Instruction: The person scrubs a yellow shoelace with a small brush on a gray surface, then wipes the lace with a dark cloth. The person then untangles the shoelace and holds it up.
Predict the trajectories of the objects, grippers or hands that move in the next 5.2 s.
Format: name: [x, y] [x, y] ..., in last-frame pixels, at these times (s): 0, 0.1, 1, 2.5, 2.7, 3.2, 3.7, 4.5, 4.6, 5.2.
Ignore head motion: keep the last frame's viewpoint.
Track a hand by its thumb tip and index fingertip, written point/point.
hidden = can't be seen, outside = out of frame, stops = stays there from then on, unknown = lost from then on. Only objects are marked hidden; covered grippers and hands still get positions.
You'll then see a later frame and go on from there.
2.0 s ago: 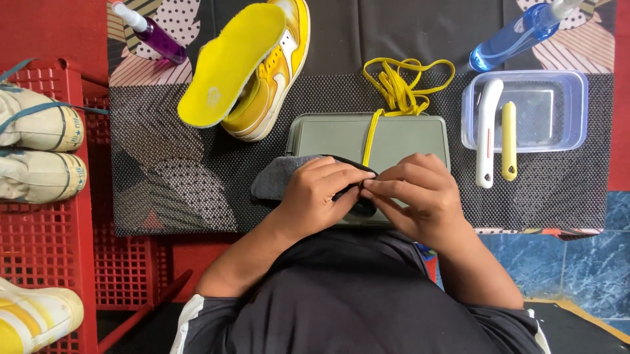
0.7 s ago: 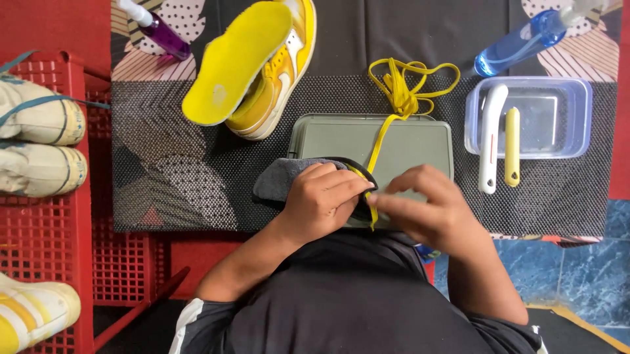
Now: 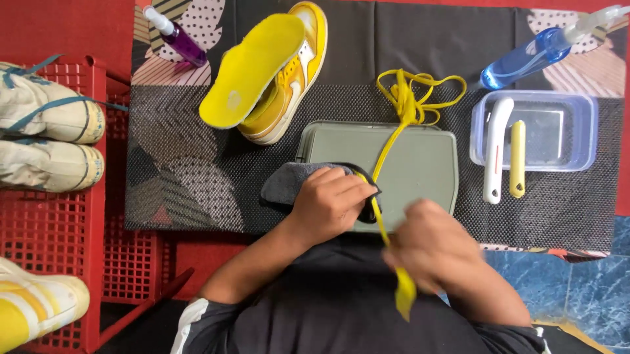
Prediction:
yellow shoelace: [405, 110] [400, 108] [396, 110] [394, 109] [394, 109] [390, 114] [387, 123] [396, 135] [395, 134] [390, 143]
right hand: [391, 262]/[389, 261] [430, 307]/[409, 297] [376, 223]/[365, 218] [366, 218]/[357, 210] [378, 215]/[370, 214] [380, 251]/[378, 251] [387, 210]/[372, 211] [367, 261]/[348, 256] [366, 291]/[340, 281] [371, 222]/[360, 216]

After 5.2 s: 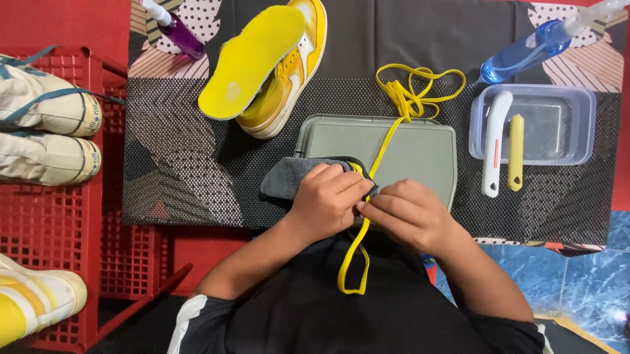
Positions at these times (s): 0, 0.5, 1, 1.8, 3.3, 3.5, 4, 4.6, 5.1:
yellow shoelace: [390, 136] [377, 141] [376, 149] [381, 157] [371, 162] [375, 171] [375, 172] stops
right hand: [370, 215]/[360, 209] [356, 230]/[354, 211] [371, 207]/[360, 205] [368, 208]/[358, 191] [360, 219]/[351, 218] [347, 285]/[337, 285] [374, 209]/[361, 203] [368, 276]/[343, 269] [374, 209]/[366, 203]

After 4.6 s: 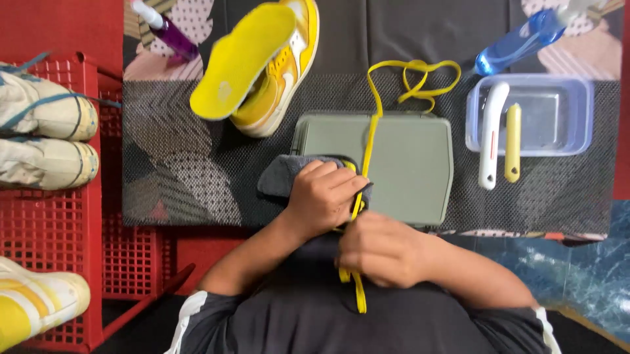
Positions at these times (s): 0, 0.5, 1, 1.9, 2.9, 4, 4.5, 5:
yellow shoelace: [365, 171] [366, 172] [366, 199] [362, 208] [353, 213] [346, 225] [348, 227] [342, 229]
right hand: [362, 272]/[339, 266] [368, 206]/[360, 200] [370, 212]/[371, 205] [371, 200]/[363, 194] [344, 290]/[327, 291] [332, 307]/[322, 313] [367, 198]/[357, 198] [350, 249]/[332, 247]

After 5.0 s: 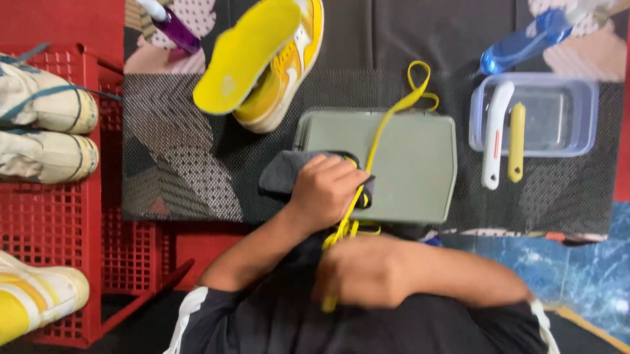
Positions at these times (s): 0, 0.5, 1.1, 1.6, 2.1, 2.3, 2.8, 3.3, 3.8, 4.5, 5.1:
yellow shoelace: [345, 226] [345, 231] [342, 235] [342, 231] [346, 230] [347, 234] [347, 240] [346, 225] [347, 245] [349, 241] [354, 244]
right hand: [353, 246]/[335, 245] [367, 198]/[360, 199] [334, 306]/[313, 306] [368, 197]/[358, 196] [355, 311]/[334, 303] [365, 304]/[338, 310] [371, 201]/[359, 198] [338, 287]/[318, 285] [363, 204]/[353, 200] [332, 321]/[312, 318] [437, 246]/[423, 246]

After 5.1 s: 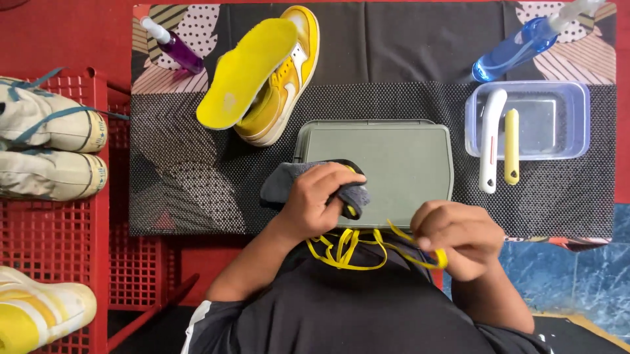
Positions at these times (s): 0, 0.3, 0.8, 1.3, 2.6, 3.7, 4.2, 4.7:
yellow shoelace: [350, 249] [352, 246] [352, 245] [357, 243] [405, 249] [369, 260] [337, 233] [323, 182]
dark gray and yellow cloth: [298, 183] [311, 182] [327, 183] [324, 182] [333, 195] stops
left hand: [349, 186]/[366, 178] [333, 181]/[356, 175] [334, 189]/[332, 188] [344, 190]/[347, 182] [396, 262]/[391, 261] [355, 278]/[343, 269] [141, 259]/[156, 267] [232, 200]/[253, 194]
right hand: [431, 249]/[418, 249] [417, 229]/[405, 227] [414, 227]/[403, 223] [448, 212]/[445, 198] [443, 217]/[456, 217] [418, 284]/[415, 275] outside/[626, 233] [411, 224]/[408, 202]

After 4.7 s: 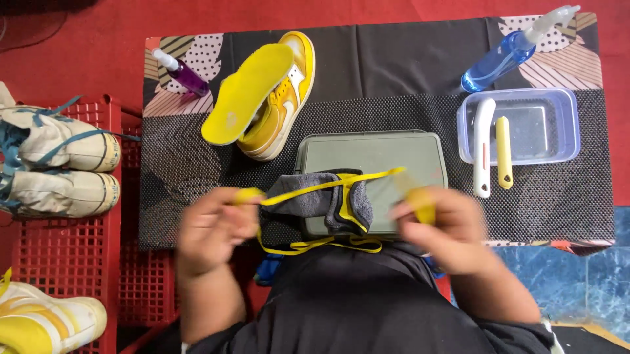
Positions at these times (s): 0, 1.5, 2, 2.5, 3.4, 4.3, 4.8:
yellow shoelace: [320, 189] [364, 194] [355, 197] [364, 200] [356, 189] [375, 189] [378, 183]
left hand: [234, 209]/[255, 203] [240, 224]/[241, 225] [167, 213]/[169, 216] [155, 201]/[160, 207] [354, 208]/[351, 203] [313, 205]/[317, 200] [339, 196]/[351, 186]
right hand: [406, 226]/[403, 206] outside outside [627, 196]/[619, 191] [370, 193]/[361, 200] [472, 155]/[472, 154] [371, 225]/[364, 172]

